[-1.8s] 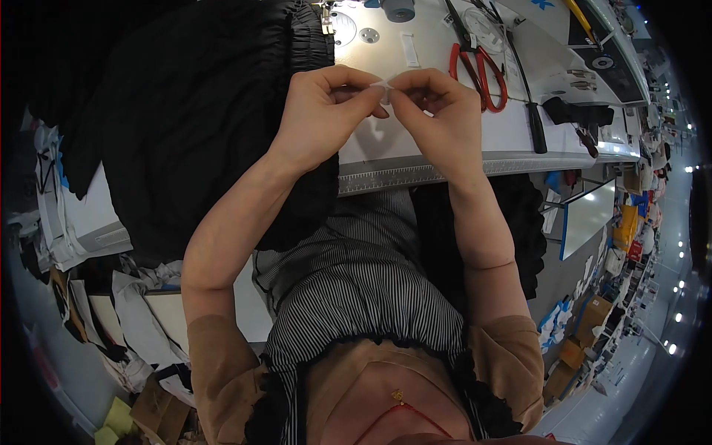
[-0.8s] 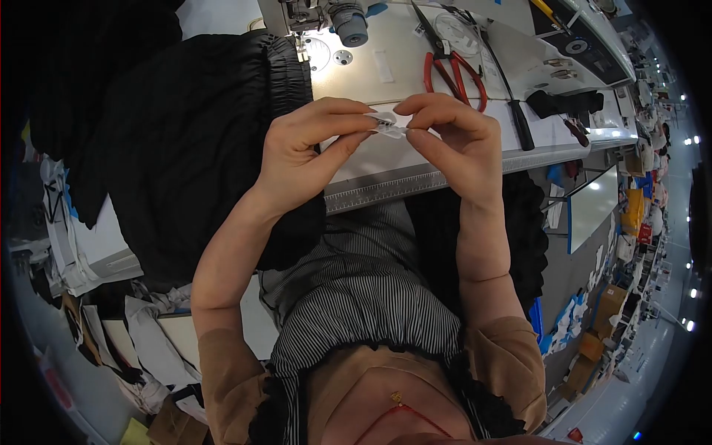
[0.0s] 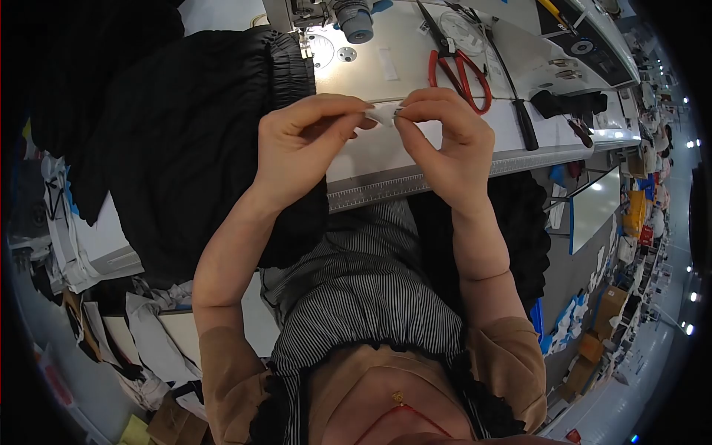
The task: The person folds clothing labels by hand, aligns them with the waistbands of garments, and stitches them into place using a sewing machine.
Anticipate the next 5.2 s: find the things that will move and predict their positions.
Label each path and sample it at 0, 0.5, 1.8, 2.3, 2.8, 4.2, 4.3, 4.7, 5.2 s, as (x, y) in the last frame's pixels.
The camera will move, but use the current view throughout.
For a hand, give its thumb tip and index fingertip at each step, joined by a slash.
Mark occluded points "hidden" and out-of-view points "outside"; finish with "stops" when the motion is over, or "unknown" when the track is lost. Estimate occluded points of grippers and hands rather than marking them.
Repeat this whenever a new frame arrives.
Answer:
black garment with elastic waistband: (209, 148) (209, 148) (209, 148) (199, 153) (200, 150) (203, 124) stops
small white clothing label: (383, 113) (367, 117) (367, 112) (351, 84) (313, 72) (311, 65) (311, 65) hidden hidden
left hand: (357, 121)/(368, 108) (357, 118)/(368, 112) (351, 118)/(359, 105) (299, 118)/(298, 86) (273, 88)/(269, 80) (300, 95)/(302, 66) (300, 95)/(302, 66) (299, 87)/(301, 64) (286, 72)/(285, 54)
right hand: (402, 130)/(401, 118) (383, 129)/(379, 121) (379, 115)/(381, 90) (348, 96)/(353, 88) (324, 72)/(340, 70) (330, 91)/(319, 64) (330, 91)/(319, 63) (333, 58)/(323, 45) (317, 107)/(311, 80)

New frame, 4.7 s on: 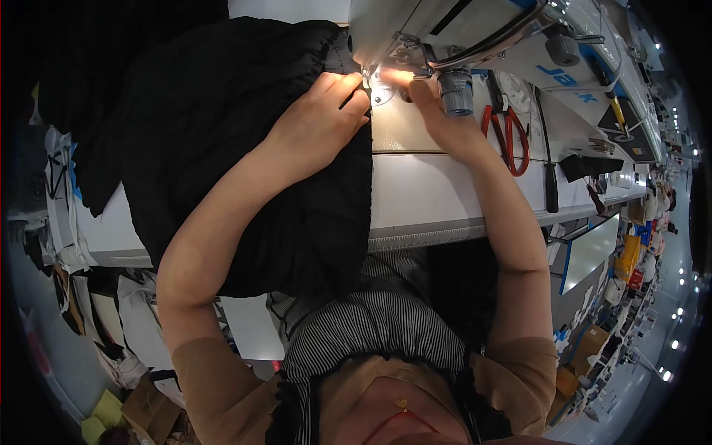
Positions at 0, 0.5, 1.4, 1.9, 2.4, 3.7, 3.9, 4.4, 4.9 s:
black garment with elastic waistband: (250, 150) (250, 153) (417, 422) (485, 397) (460, 396) outside (465, 434) stops
black garment with elastic waistband: hidden hidden (118, 48) (118, 48) (118, 48) (118, 48) (118, 48) (114, 51) (85, 84)
left hand: (357, 120)/(364, 97) (347, 101)/(350, 81) (464, 435)/(498, 345) (379, 329)/(379, 304) (340, 326)/(352, 311) (407, 335)/(421, 323) (143, 164)/(117, 142) (75, 57)/(67, 57) (69, 113)/(46, 102)
right hand: (399, 98)/(389, 80) (383, 158)/(381, 125) (419, 280)/(417, 251) (485, 334)/(495, 303) (515, 364)/(522, 347) (463, 374)/(466, 365) (453, 351)/(454, 336) (454, 313)/(454, 292) (195, 136)/(180, 109)

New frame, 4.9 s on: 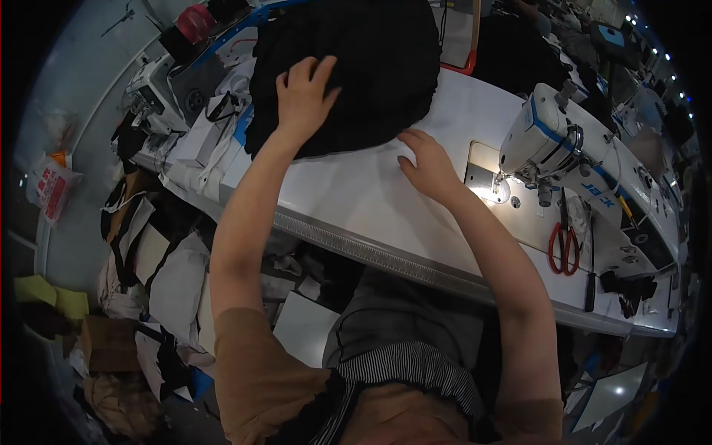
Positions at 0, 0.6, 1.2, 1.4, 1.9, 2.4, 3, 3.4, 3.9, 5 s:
black garment with elastic waistband: (345, 78) (329, 99) (315, 181) (342, 183) (356, 196) (366, 159) (374, 140) (356, 155) (364, 181) (380, 196)
left hand: (323, 83)/(317, 58) (292, 130)/(285, 95) (232, 128)/(219, 98) (241, 128)/(245, 97) (262, 145)/(256, 121) (293, 190)/(283, 149) (325, 39)/(333, 38) (320, 148)/(309, 138) (350, 165)/(344, 140) (403, 196)/(399, 177)
right hand: (403, 164)/(401, 144) (358, 89)/(358, 74) (374, 182)/(373, 164) (419, 172)/(416, 160) (442, 185)/(442, 179) (446, 79)/(435, 79) (384, 183)/(399, 138) (410, 196)/(405, 164) (441, 213)/(427, 191) (482, 222)/(482, 218)

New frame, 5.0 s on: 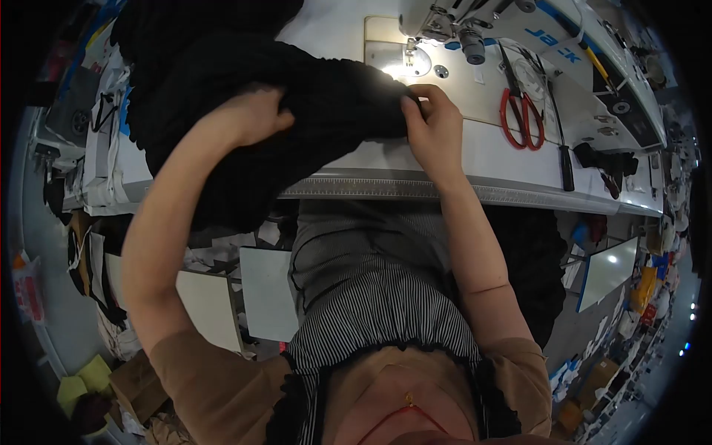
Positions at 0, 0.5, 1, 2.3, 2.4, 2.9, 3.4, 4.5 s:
black garment with elastic waistband: (261, 117) (294, 78) (287, 70) (307, 80) (306, 80) (308, 86) stops
white clothing label with black print: (478, 73) (478, 73) (478, 73) (478, 73) (478, 73) (484, 83) (439, 119) (449, 197)
left hand: (286, 107)/(279, 87) (383, 42)/(360, 22) (363, 40)/(359, 30) (362, 145)/(375, 116) (365, 151)/(376, 118) (380, 152)/(382, 120) (396, 149)/(410, 112) (432, 186)/(444, 170)
right hand: (398, 104)/(398, 100) (414, 103)/(410, 88) (398, 103)/(397, 78) (413, 141)/(409, 121) (415, 140)/(412, 119) (483, 84)/(481, 74) (453, 121)/(446, 118) (454, 179)/(448, 181)

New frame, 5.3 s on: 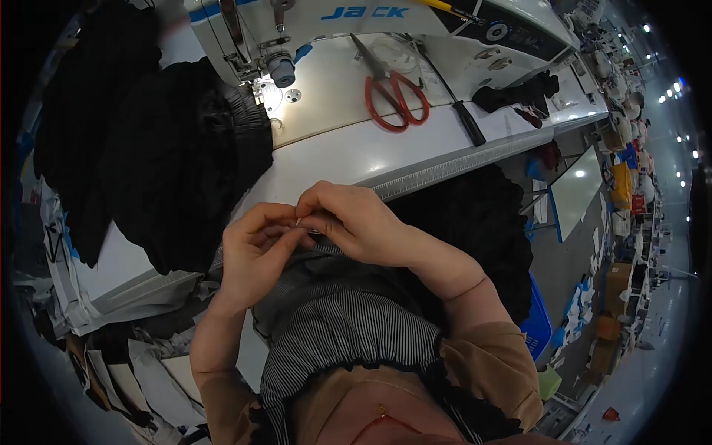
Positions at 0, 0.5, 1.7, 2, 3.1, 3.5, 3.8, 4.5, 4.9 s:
white clothing label with black print: (303, 225) (364, 181) (394, 124) (360, 134) (348, 155) (338, 161) (341, 165) (340, 154) (339, 162)
left hand: (301, 231)/(303, 212) (352, 182)/(352, 177) (352, 134)/(360, 128) (364, 146)/(365, 137) (335, 156)/(347, 154) (338, 165)/(345, 154) (335, 169)/(344, 158) (330, 168)/(338, 159) (327, 173)/(328, 159)
right hand: (308, 223)/(305, 208) (376, 181)/(368, 175) (415, 115)/(404, 116) (378, 138)/(375, 136) (356, 152)/(357, 146) (352, 156)/(353, 150) (352, 160)/(353, 154) (370, 151)/(371, 149) (356, 163)/(355, 152)

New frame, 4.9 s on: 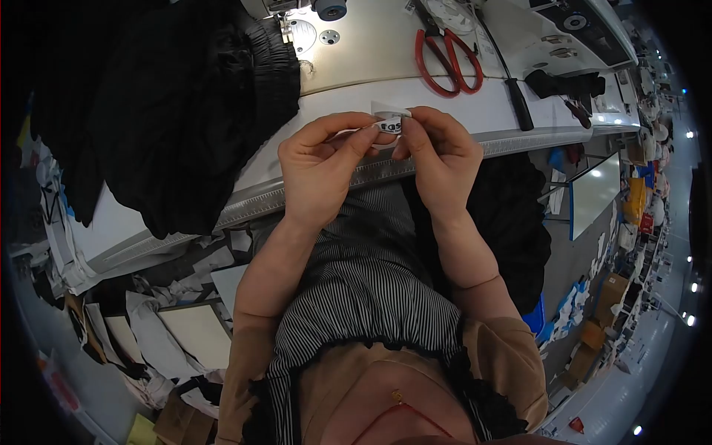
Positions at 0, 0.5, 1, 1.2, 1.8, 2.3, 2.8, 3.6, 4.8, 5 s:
white clothing label with black print: (389, 123) (390, 131) (388, 128) (388, 130) (389, 138) (393, 142) (387, 136) (388, 98) (386, 86) (381, 90)
right hand: (405, 126)/(404, 112) (402, 135)/(397, 121) (403, 129)/(394, 121) (403, 130)/(394, 122) (398, 137)/(396, 130) (399, 136)/(407, 135) (395, 143)/(395, 137) (448, 36)/(447, 30) (399, 101)/(395, 81) (396, 99)/(394, 82)

